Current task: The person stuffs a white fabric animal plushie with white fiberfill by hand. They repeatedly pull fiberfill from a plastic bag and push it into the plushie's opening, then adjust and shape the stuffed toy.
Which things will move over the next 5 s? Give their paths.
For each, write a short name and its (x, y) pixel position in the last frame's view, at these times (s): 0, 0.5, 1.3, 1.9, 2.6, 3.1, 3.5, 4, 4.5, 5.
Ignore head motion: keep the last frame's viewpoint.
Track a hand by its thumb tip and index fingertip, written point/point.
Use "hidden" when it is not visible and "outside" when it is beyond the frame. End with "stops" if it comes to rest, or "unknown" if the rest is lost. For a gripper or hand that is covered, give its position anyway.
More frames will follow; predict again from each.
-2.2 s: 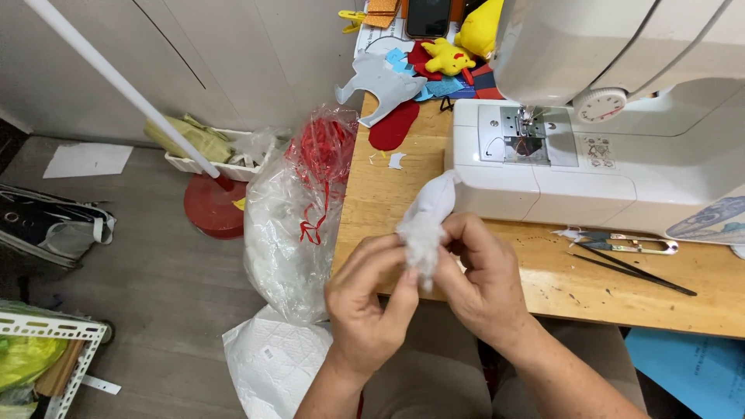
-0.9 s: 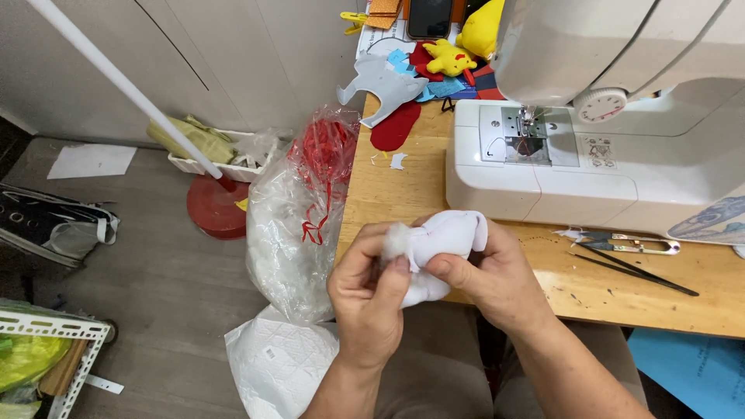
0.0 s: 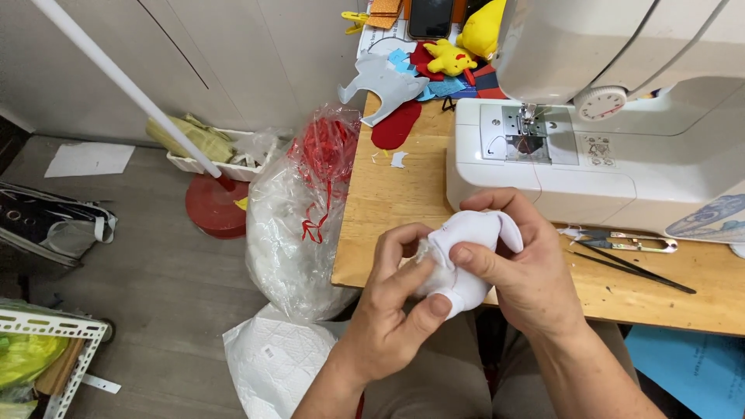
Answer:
white fabric animal plushie: (459, 258) (445, 265) (409, 258) (435, 256) (442, 254) (456, 241) (440, 237) (439, 234) (420, 229) (418, 233)
tuft of white fiberfill: (424, 253) hidden hidden hidden hidden hidden (468, 289) (466, 287) (429, 281) hidden
left hand: (444, 301)/(449, 270) (411, 251)/(423, 262) (444, 283)/(458, 257) (457, 305)/(479, 266) (477, 260)/(425, 215) (463, 278)/(469, 291) (460, 297)/(452, 289) (450, 300)/(455, 294) (428, 271)/(430, 276) (420, 262)/(410, 262)
right hand: (457, 251)/(471, 210) (488, 219)/(478, 231) (448, 249)/(429, 208) (466, 256)/(462, 237) (474, 251)/(442, 246) (503, 245)/(449, 221) (484, 228)/(467, 220) (502, 211)/(470, 223) (458, 226)/(429, 214) (437, 281)/(439, 232)

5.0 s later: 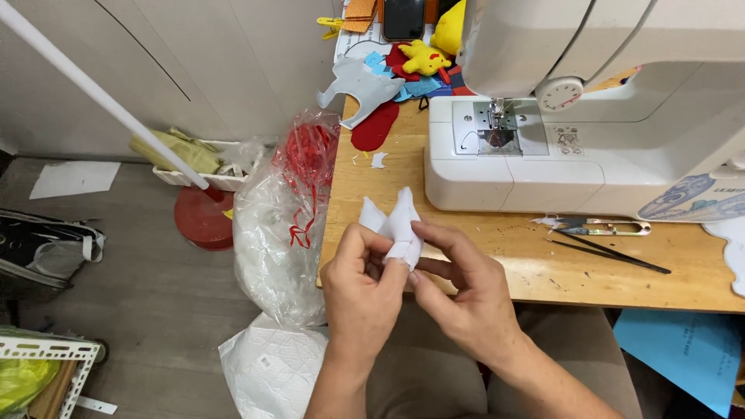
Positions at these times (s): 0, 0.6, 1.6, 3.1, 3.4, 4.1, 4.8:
white fabric animal plushie: (393, 230) (416, 255) (435, 261) (451, 277) (461, 307) (473, 302) (477, 294)
left hand: (398, 259)/(387, 260) (421, 241)/(407, 217) (450, 257)/(413, 229) (452, 237)/(457, 240) (479, 271)/(452, 276) (480, 268)/(464, 230) (473, 265)/(465, 242)
right hand: (414, 277)/(414, 228) (443, 246)/(461, 250) (462, 263)/(460, 260) (482, 272)/(460, 274) (480, 305)/(454, 288) (496, 278)/(484, 301) (493, 280)/(497, 279)

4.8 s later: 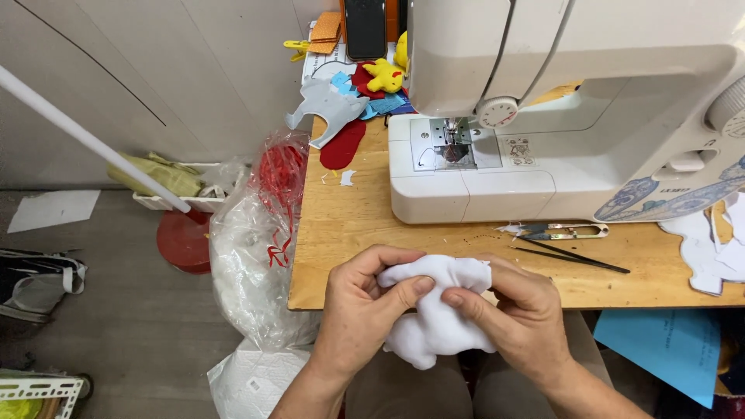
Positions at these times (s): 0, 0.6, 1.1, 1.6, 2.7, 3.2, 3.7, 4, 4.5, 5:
white fabric animal plushie: (435, 312) (423, 316) (428, 314) (425, 236) (404, 319) (420, 315) (429, 312) (434, 311) (430, 320) (441, 313)
left hand: (430, 283)/(423, 260) (432, 278)/(429, 278) (410, 272)/(420, 206) (407, 257)/(399, 238) (418, 299)/(402, 289) (427, 287)/(438, 274) (433, 285)/(416, 282) (425, 280)/(435, 281) (438, 284)/(433, 282) (420, 263)/(451, 254)
right hand: (449, 298)/(455, 295) (425, 331)/(433, 320) (458, 289)/(444, 296) (453, 311)/(453, 342) (419, 325)/(431, 302) (440, 317)/(448, 327) (443, 330)/(435, 324) (451, 317)/(449, 323) (444, 330)/(446, 333) (456, 333)/(443, 305)

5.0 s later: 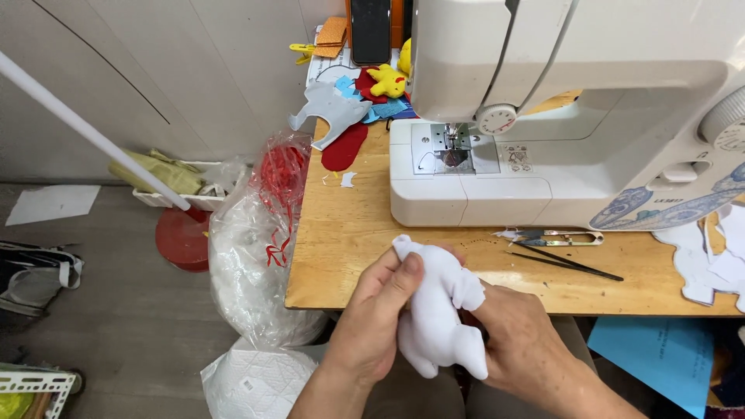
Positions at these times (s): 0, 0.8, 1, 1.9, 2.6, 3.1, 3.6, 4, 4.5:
white fabric animal plushie: (436, 308) (442, 343) (447, 354) (483, 355) (464, 338) (453, 302) (448, 324) (465, 307) (451, 310)
left hand: (417, 258)/(447, 251) (446, 302)/(441, 286) (451, 310)/(440, 301) (457, 294)/(463, 297) (456, 295)/(464, 299) (447, 281)/(438, 270) (473, 300)/(467, 300) (467, 301)/(456, 284) (459, 295)/(448, 297)
right hand: (451, 330)/(439, 302) (462, 354)/(463, 347) (463, 365)/(451, 352) (534, 373)/(443, 299) (430, 386)/(435, 346) (466, 327)/(449, 297) (453, 346)/(439, 337) (462, 320)/(456, 321) (452, 324)/(462, 335)

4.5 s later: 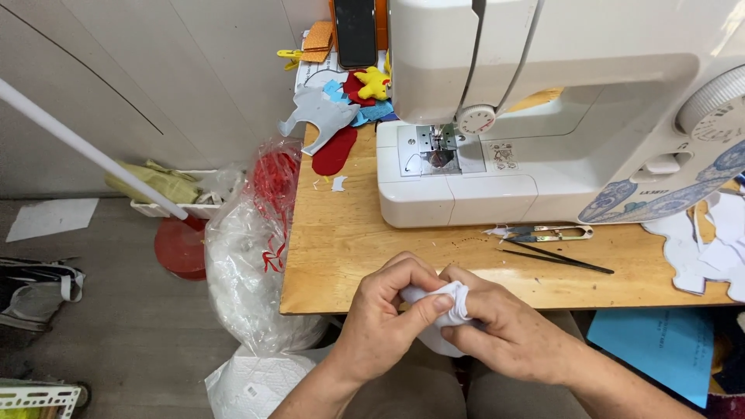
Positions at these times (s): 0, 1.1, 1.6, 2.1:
left hand: (450, 299)/(439, 300) (448, 276)/(444, 281) (454, 282)/(446, 287) (437, 276)/(431, 269)
right hand: (445, 327)/(455, 337) (440, 323)/(442, 279) (443, 319)/(435, 308) (443, 322)/(447, 292)

